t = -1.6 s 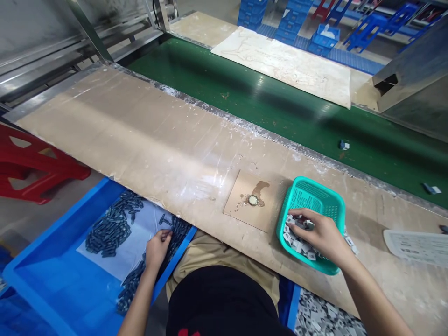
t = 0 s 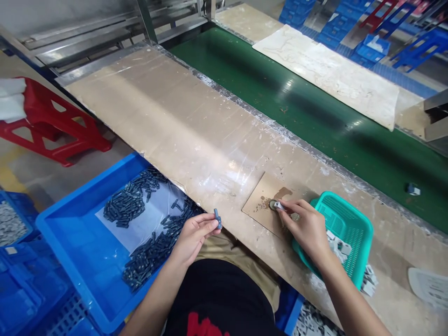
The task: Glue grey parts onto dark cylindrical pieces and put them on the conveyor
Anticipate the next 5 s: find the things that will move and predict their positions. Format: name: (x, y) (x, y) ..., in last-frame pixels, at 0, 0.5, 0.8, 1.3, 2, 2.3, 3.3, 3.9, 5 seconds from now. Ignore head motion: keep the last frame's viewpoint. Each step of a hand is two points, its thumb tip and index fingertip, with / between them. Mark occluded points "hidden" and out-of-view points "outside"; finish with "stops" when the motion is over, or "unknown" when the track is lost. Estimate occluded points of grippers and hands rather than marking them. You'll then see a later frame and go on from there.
small grey square part: (277, 204) (281, 219) (273, 225) (330, 168) (422, 176) stops
dark cylindrical piece: (218, 219) (263, 217) (266, 223) (323, 167) (413, 174) stops
small grey square part: hidden hidden hidden hidden hidden hidden (282, 204) (299, 218) (287, 221)
dark cylindrical piece: hidden hidden hidden hidden hidden hidden (215, 222) (262, 210) (281, 213)
left hand: (219, 222)/(217, 217) (269, 222)/(261, 217) (275, 228)/(266, 225) (233, 201)/(231, 189) (174, 235)/(173, 228) (174, 232)/(172, 231) (211, 222)/(212, 214) (253, 205)/(252, 201) (265, 221)/(272, 202)
right hand: (280, 208)/(278, 204) (280, 226)/(279, 217) (272, 234)/(272, 223) (317, 174)/(322, 171) (322, 226)/(317, 218) (316, 224)/(312, 221) (280, 208)/(275, 202) (289, 221)/(288, 216) (277, 225)/(275, 219)

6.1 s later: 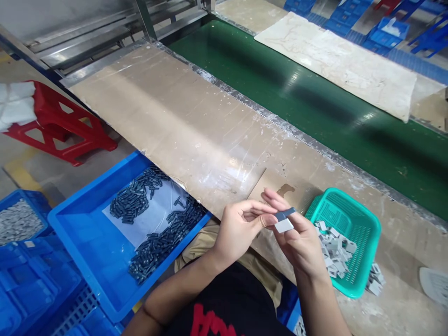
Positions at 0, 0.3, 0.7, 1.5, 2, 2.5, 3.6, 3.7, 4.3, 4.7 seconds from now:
small grey square part: (283, 225) (298, 231) (352, 163) (430, 170) stops
dark cylindrical piece: (284, 214) (302, 219) (352, 169) (431, 174) stops
small grey square part: hidden hidden hidden hidden (347, 211) (282, 199) (280, 215) (276, 211) (401, 152) (401, 152)
dark cylindrical piece: hidden hidden hidden hidden (173, 216) (172, 217) (272, 212) (268, 205) (401, 155) (401, 155)
left hand: (279, 217)/(275, 211) (267, 217)/(255, 216) (180, 212)/(172, 204) (175, 218)/(171, 215) (170, 218)/(165, 216) (172, 217)/(170, 213) (274, 215)/(273, 212) (271, 212)/(271, 206) (167, 214)/(153, 208) (168, 235)/(169, 232)
right hand: (287, 230)/(271, 203) (305, 239)/(283, 222) (342, 170)/(337, 166) (325, 222)/(321, 216) (336, 214)/(336, 210) (282, 202)/(278, 197) (275, 222)/(271, 215) (272, 216)/(269, 211) (358, 188)/(356, 186) (322, 229)/(316, 223)

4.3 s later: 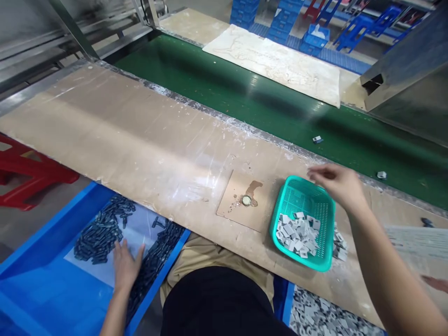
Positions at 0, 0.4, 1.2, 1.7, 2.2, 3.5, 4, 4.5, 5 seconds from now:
small grey square part: hidden hidden (235, 210) hidden (186, 269) (326, 151) (350, 169) stops
dark cylindrical piece: hidden hidden (146, 249) (201, 230) hidden (324, 154) (350, 173) stops
small grey square part: hidden hidden hidden hidden hidden hidden hidden (235, 213) (225, 215)
dark cylindrical piece: hidden hidden hidden hidden hidden hidden hidden (155, 246) (180, 249)
left hand: (144, 243)/(128, 239) (150, 265)/(151, 260) (143, 257)/(140, 252) (221, 215)/(222, 211) (233, 221)/(238, 214) (138, 236)/(125, 231) (145, 268)/(147, 264) (154, 254)/(155, 241) (194, 248)/(198, 236)
right hand: (309, 174)/(308, 172) (289, 218)/(284, 213) (252, 204)/(250, 201) (248, 233)/(251, 224) (241, 233)/(244, 225) (330, 150)/(321, 151) (283, 216)/(279, 215) (254, 203)/(251, 199) (251, 205)/(250, 201)

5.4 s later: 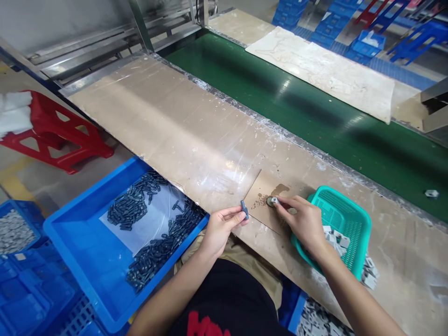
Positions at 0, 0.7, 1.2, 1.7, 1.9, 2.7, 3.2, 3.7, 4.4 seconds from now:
small grey square part: (274, 201) (273, 216) (361, 162) (408, 154) stops
dark cylindrical piece: (244, 209) (265, 214) (357, 158) (411, 155) stops
small grey square part: hidden hidden hidden hidden (320, 216) (274, 200) (277, 220) (273, 214) (273, 213)
dark cylindrical piece: hidden hidden hidden hidden hidden (184, 222) (261, 222) (266, 217) (263, 210)
left hand: (248, 215)/(245, 208) (270, 221)/(267, 216) (209, 197)/(206, 185) (156, 253)/(155, 250) (153, 257)/(152, 254) (184, 225)/(180, 215) (249, 218)/(258, 215) (263, 207)/(248, 204) (265, 209)/(264, 205)
right hand: (276, 204)/(273, 200) (275, 224)/(274, 217) (350, 161)/(351, 162) (309, 214)/(318, 218) (310, 215)/(314, 215) (277, 204)/(272, 199) (275, 229)/(274, 218) (270, 221)/(271, 211) (270, 221)/(272, 211)

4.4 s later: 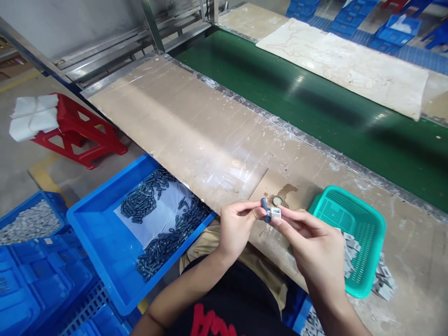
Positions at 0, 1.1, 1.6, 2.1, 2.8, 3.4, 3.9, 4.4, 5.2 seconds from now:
small grey square part: (276, 213) (358, 167) outside stops
dark cylindrical piece: (265, 209) (350, 167) outside stops
small grey square part: hidden hidden hidden (352, 219) (282, 200) (283, 207) (267, 221) (265, 215) (423, 161)
dark cylindrical piece: hidden hidden hidden (160, 238) (207, 226) (242, 214) (262, 214) (262, 212) (416, 164)
left hand: (269, 208)/(268, 204) (172, 177)/(172, 174) (163, 246)/(162, 239) (159, 236)/(158, 235) (202, 227)/(202, 221) (246, 224)/(246, 214) (270, 226)/(266, 208) (265, 221)/(269, 212) (172, 213)/(160, 206)
right hand: (274, 221)/(277, 210) (352, 168)/(355, 167) (345, 224)/(334, 214) (347, 224)/(341, 215) (283, 202)/(278, 198) (285, 211)/(285, 203) (273, 226)/(274, 218) (270, 218)/(271, 206) unknown

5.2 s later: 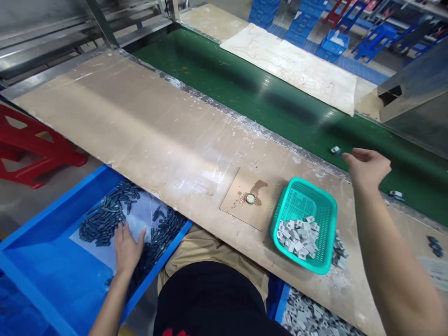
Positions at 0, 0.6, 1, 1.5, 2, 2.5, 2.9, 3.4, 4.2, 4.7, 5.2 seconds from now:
small grey square part: hidden hidden (306, 211) (249, 200) (244, 201) (245, 201) (244, 201) (240, 219) (336, 159) (353, 162) (353, 162)
dark cylindrical piece: hidden hidden (138, 242) (183, 229) (205, 226) (215, 218) (216, 219) (229, 218) (333, 155) (349, 164) (349, 164)
left hand: (144, 229)/(129, 222) (143, 256)/(144, 256) (142, 246)/(140, 242) (186, 230)/(186, 223) (212, 227)/(212, 222) (224, 219)/(223, 216) (228, 219)/(225, 215) (243, 218)/(239, 213) (161, 203)/(160, 194) (136, 267)/(125, 270) (133, 263)/(126, 266)

